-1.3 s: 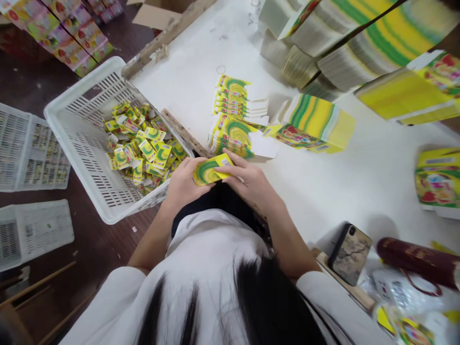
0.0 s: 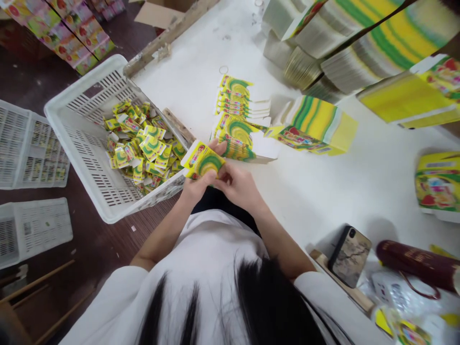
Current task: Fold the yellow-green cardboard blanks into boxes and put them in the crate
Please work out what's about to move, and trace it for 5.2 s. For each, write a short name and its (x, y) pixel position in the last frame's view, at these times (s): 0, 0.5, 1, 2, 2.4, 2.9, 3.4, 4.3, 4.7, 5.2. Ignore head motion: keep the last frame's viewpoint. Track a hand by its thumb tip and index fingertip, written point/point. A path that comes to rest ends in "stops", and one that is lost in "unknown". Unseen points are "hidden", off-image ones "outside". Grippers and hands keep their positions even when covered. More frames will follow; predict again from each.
yellow-green cardboard box blank: (203, 161) (211, 158) (206, 170) (221, 176) (217, 169) (220, 170) (154, 146) stops
yellow-green cardboard box blank: (241, 135) (241, 135) (241, 135) (241, 135) (241, 135) (241, 135) (241, 134) (202, 160) (199, 155) (206, 159)
left hand: (216, 169)/(221, 154) (195, 161)/(209, 152) (218, 191)/(189, 139) (226, 184)/(220, 156) (221, 180)/(214, 161) (223, 181)/(218, 158) (200, 169)/(183, 145) (196, 150)/(216, 149) (172, 149)/(203, 147) (195, 147)/(198, 147)
right hand: (211, 178)/(224, 180) (215, 175)/(221, 176) (231, 168)/(222, 171) (220, 182)/(209, 160) (221, 179)/(210, 168) (221, 179)/(212, 170) (243, 146)/(248, 147) (207, 187)/(220, 180) (205, 184)/(212, 179) (216, 172)/(215, 175)

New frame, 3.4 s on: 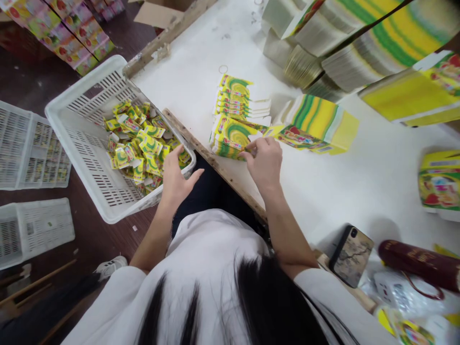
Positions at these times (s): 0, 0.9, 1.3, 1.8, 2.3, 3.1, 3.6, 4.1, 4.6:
yellow-green cardboard box blank: (239, 134) (198, 160) (195, 156) (202, 160) (204, 165) (229, 172) (217, 171) (213, 165) (209, 162)
left hand: (198, 169)/(181, 146) (193, 150)/(214, 149) (169, 150)/(201, 148) (192, 148)/(196, 148) (223, 191)/(203, 142) (224, 184)/(226, 155) (227, 183)/(218, 157) (217, 178)/(210, 157) (206, 174)/(196, 152)
right hand: (241, 145)/(246, 146) (206, 187)/(218, 180) (204, 184)/(210, 179) (215, 173)/(213, 175) (233, 162)/(223, 160) (222, 166)/(217, 149) (214, 183)/(207, 152) (221, 171)/(214, 161) (219, 169)/(220, 146)

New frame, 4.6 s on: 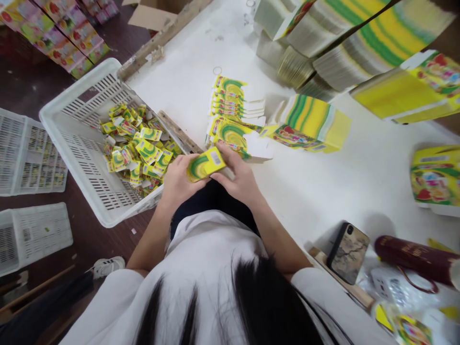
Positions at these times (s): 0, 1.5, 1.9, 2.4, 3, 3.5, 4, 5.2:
yellow-green cardboard box blank: (206, 164) (141, 148) (141, 148) (141, 148) (141, 148) (141, 148) (141, 148) hidden
yellow-green cardboard box blank: (235, 136) (187, 171) (209, 159) (217, 169) (216, 175) (207, 171) (207, 170) (134, 147)
yellow-green cardboard box blank: hidden (229, 138) (229, 138) (229, 138) (229, 138) (229, 138) (229, 138) (176, 164)
left hand: (203, 176)/(193, 154) (183, 167)/(191, 151) (193, 170)/(173, 143) (222, 186)/(211, 160) (216, 189)/(216, 163) (211, 185)/(206, 164) (208, 182)/(205, 162) (171, 149)/(190, 155)
right hand: (215, 171)/(216, 147) (203, 180)/(206, 163) (225, 165)/(219, 162) (223, 169)/(233, 137) (220, 162)/(209, 150) (218, 174)/(208, 154) (213, 179)/(206, 176) (195, 194)/(201, 166)

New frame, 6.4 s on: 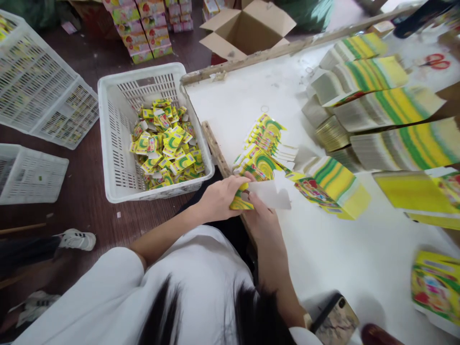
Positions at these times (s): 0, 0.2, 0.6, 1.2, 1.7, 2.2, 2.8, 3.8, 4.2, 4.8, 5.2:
yellow-green cardboard box blank: (252, 196) (249, 201) (239, 198) (233, 186) (189, 156) (178, 159) stops
yellow-green cardboard box blank: (263, 166) (263, 166) (263, 166) (263, 166) (263, 166) (261, 169) (229, 175) (237, 220) (228, 251) (209, 270) (209, 252)
left hand: (247, 211)/(248, 182) (247, 213)/(254, 187) (236, 205)/(244, 175) (235, 199)/(237, 177) (202, 172)/(192, 144) (242, 203)/(242, 178) (231, 178)/(230, 169) (240, 229)/(240, 200) (229, 253)/(238, 226) (216, 263)/(223, 231) (213, 253)/(222, 222)
right hand: (251, 191)/(249, 172) (245, 192)/(236, 176) (238, 197)/(238, 177) (244, 197)/(238, 185) (263, 180)/(279, 162) (255, 187)/(272, 173) (229, 194)/(233, 183) (238, 214)/(233, 190) (235, 235)/(219, 212) (212, 260)/(211, 239) (215, 248)/(205, 238)

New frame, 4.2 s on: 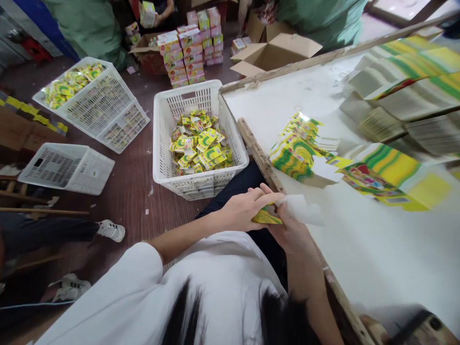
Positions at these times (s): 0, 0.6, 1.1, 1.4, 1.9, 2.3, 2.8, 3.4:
yellow-green cardboard box blank: (275, 211) (256, 223) (252, 215) (252, 203) (255, 194) (268, 183) (265, 139) (265, 139)
left hand: (271, 226)/(281, 198) (257, 235)/(264, 203) (251, 229)/(262, 198) (250, 220)/(261, 193) (244, 213)/(259, 189) (246, 201)/(259, 178) (239, 181)/(238, 164) (239, 191)/(243, 180)
right hand: (280, 199)/(260, 185) (255, 225)/(255, 201) (254, 223)/(244, 213) (250, 214)/(243, 205) (248, 208)/(246, 195) (248, 199)/(251, 178) (310, 158)/(321, 145) (348, 151)/(336, 147)

